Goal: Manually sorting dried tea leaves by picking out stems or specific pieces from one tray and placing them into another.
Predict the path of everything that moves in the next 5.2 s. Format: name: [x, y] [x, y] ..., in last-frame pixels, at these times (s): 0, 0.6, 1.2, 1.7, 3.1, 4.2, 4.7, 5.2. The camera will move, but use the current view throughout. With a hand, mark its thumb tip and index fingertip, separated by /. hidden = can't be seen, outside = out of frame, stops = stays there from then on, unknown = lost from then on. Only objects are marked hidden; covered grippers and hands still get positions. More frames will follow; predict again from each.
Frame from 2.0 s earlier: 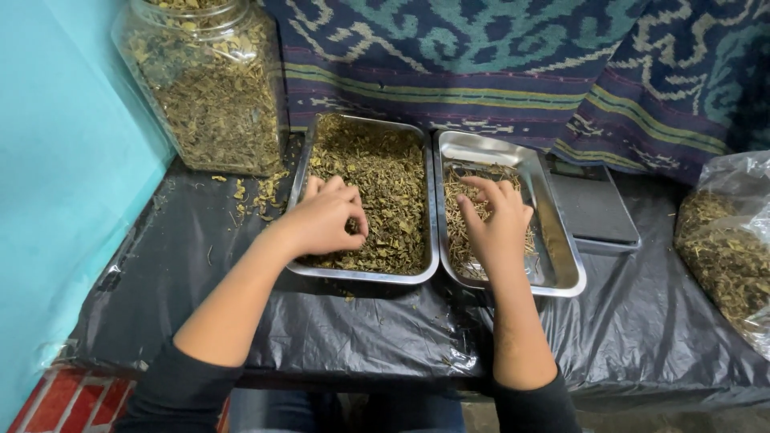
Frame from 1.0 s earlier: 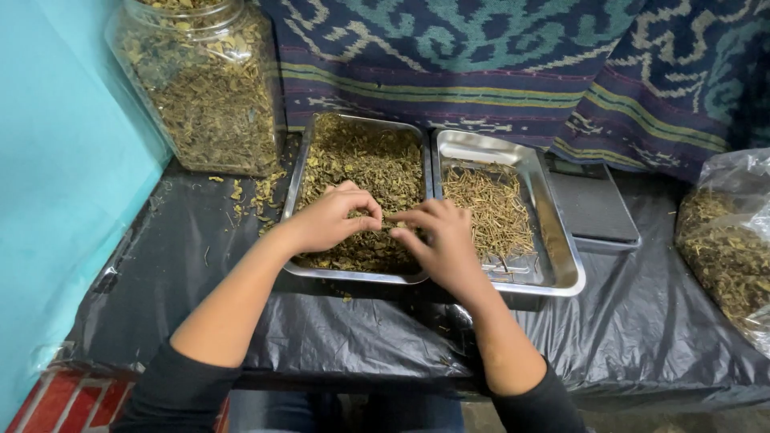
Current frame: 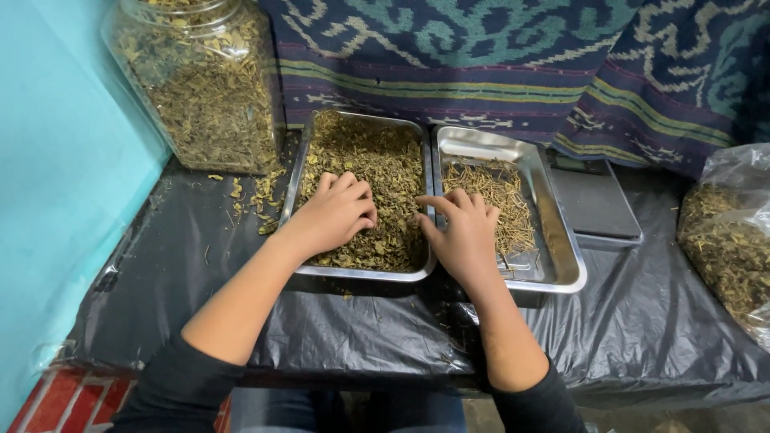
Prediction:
small dried tea stem: hidden [392, 215] [462, 184] hidden hidden hidden hidden hidden
dried tea stem with leaf: hidden hidden hidden hidden hidden hidden [368, 180] [378, 202]
left hand: [371, 224]/[363, 223] [389, 213]/[392, 212] [372, 193]/[371, 176] [381, 239]/[391, 217] [378, 254]/[373, 245] [366, 191]/[364, 187] [365, 180]/[363, 183] [386, 189]/[383, 188]
right hand: [419, 219]/[419, 203] [398, 227]/[396, 218] [458, 188]/[459, 188] [460, 190]/[459, 184] [459, 192]/[457, 186] [461, 192]/[460, 185] [463, 192]/[461, 185] [435, 202]/[434, 193]

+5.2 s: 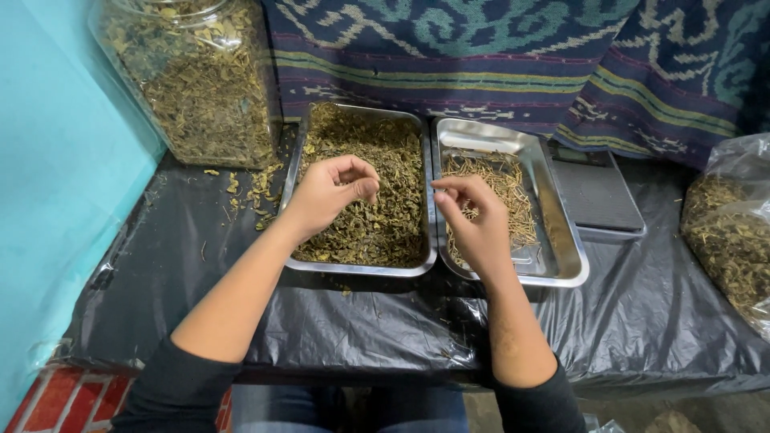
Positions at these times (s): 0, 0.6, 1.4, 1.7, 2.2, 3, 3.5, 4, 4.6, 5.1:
dried tea stem with leaf: [374, 195] [406, 212] [402, 211] hidden hidden hidden hidden hidden hidden hidden
left hand: [382, 181]/[379, 181] [404, 218]/[396, 186] [396, 207]/[391, 209] [373, 198]/[367, 199] [368, 205]/[372, 202] [373, 192]/[373, 190] [332, 162]/[353, 142] [338, 180]/[363, 155] [309, 182]/[327, 178] [369, 202]/[364, 198]
right hand: [432, 195]/[432, 185] [411, 216]/[411, 209] [402, 212]/[404, 204] [415, 209]/[411, 197] [418, 210]/[413, 207] [429, 201]/[424, 194] [449, 190]/[443, 181] [426, 215]/[419, 212] [420, 219]/[405, 211] [424, 217]/[409, 210]

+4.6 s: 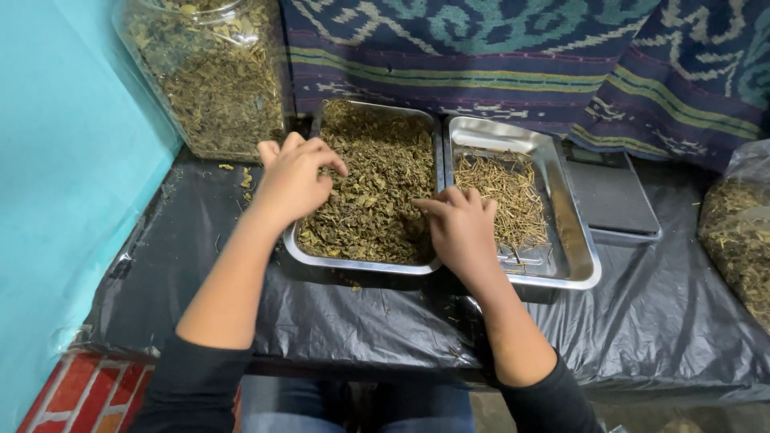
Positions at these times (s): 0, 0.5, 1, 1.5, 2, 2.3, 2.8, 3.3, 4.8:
left hand: [322, 177]/[340, 173] [381, 198]/[376, 194] [378, 200]/[374, 198] [333, 146]/[360, 149] [327, 141]/[349, 139] [319, 137]/[343, 134] [303, 128]/[321, 123] [315, 144]/[337, 143] [355, 178]/[359, 174]
right hand: [431, 216]/[417, 208] [435, 214]/[420, 207] [433, 213]/[420, 205] [434, 212]/[421, 203] [422, 212]/[418, 202] [357, 227]/[341, 185] [379, 188]/[372, 173] [399, 189]/[385, 184] [375, 176]/[376, 173]

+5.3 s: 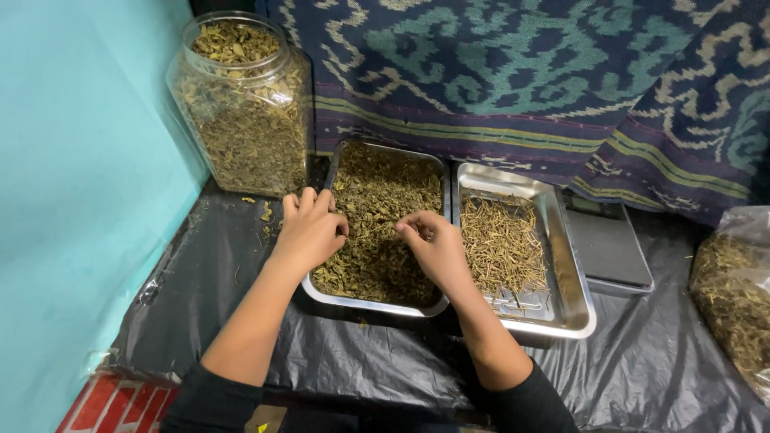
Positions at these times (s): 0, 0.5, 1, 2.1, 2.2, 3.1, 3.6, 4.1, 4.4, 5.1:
small dried tea stem: hidden [379, 228] [442, 216] hidden hidden hidden hidden hidden hidden hidden
left hand: [341, 237]/[336, 240] [369, 231]/[368, 232] [366, 229]/[368, 225] [362, 218]/[364, 213] [357, 227]/[359, 222] [386, 247]/[378, 246] [393, 238]/[388, 237] [369, 273]/[381, 261] [393, 248]/[404, 237] [393, 238]/[407, 225]
right hand: [399, 228]/[398, 226] [390, 233]/[389, 228] [440, 216]/[444, 220] [430, 227]/[436, 229] [433, 228]/[439, 230] [421, 246]/[423, 241] [406, 241]/[408, 235] [490, 231]/[486, 214] [478, 224]/[484, 204] [478, 223]/[484, 205]

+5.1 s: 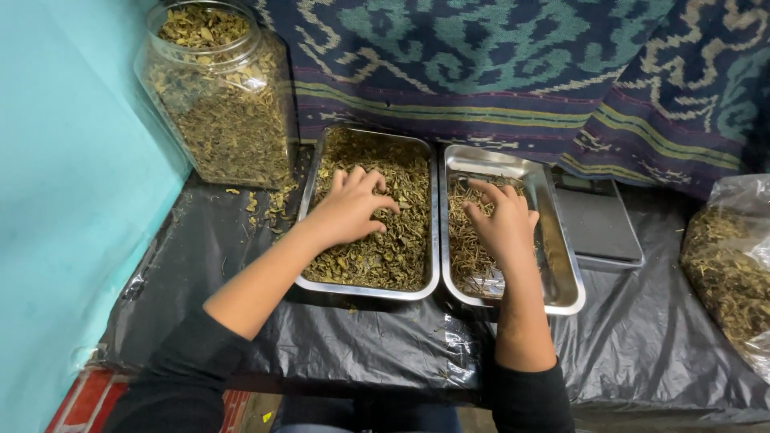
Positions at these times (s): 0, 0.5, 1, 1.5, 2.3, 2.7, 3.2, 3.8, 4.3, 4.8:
left hand: [379, 224]/[393, 211] [349, 237]/[347, 254] [407, 231]/[408, 227] [403, 221]/[391, 225] [361, 223]/[367, 218] [359, 220]/[358, 215] [362, 242]/[364, 240] [369, 214]/[364, 216] [367, 233]/[382, 223] [380, 212]/[385, 211]
right hand: [464, 206]/[471, 187] [465, 204]/[469, 191] [463, 206]/[464, 193] [458, 207]/[458, 194] [476, 210]/[479, 209] [478, 205]/[488, 194] [481, 203]/[488, 191] [475, 203]/[482, 193] [472, 205]/[478, 195] [469, 203]/[475, 194]

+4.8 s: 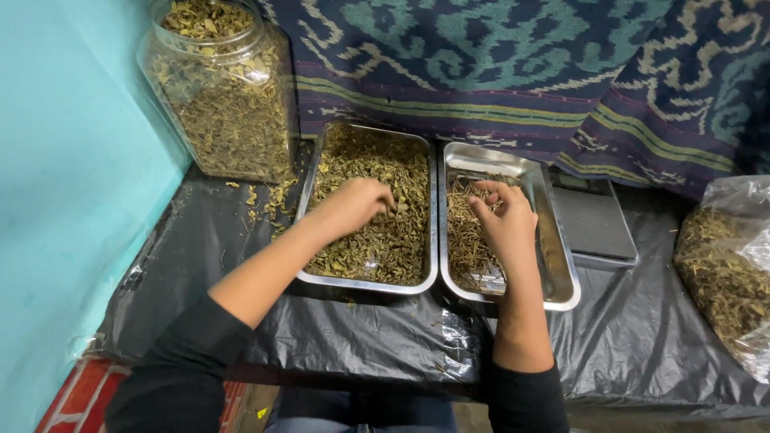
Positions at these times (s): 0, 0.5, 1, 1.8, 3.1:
left hand: [382, 207]/[388, 205] [372, 207]/[385, 206] [371, 230]/[368, 228] [390, 211]/[395, 185] [363, 218]/[352, 220]
right hand: [471, 199]/[478, 190] [471, 202]/[477, 190] [467, 203]/[473, 189] [453, 201]/[452, 187] [475, 208]/[475, 199]

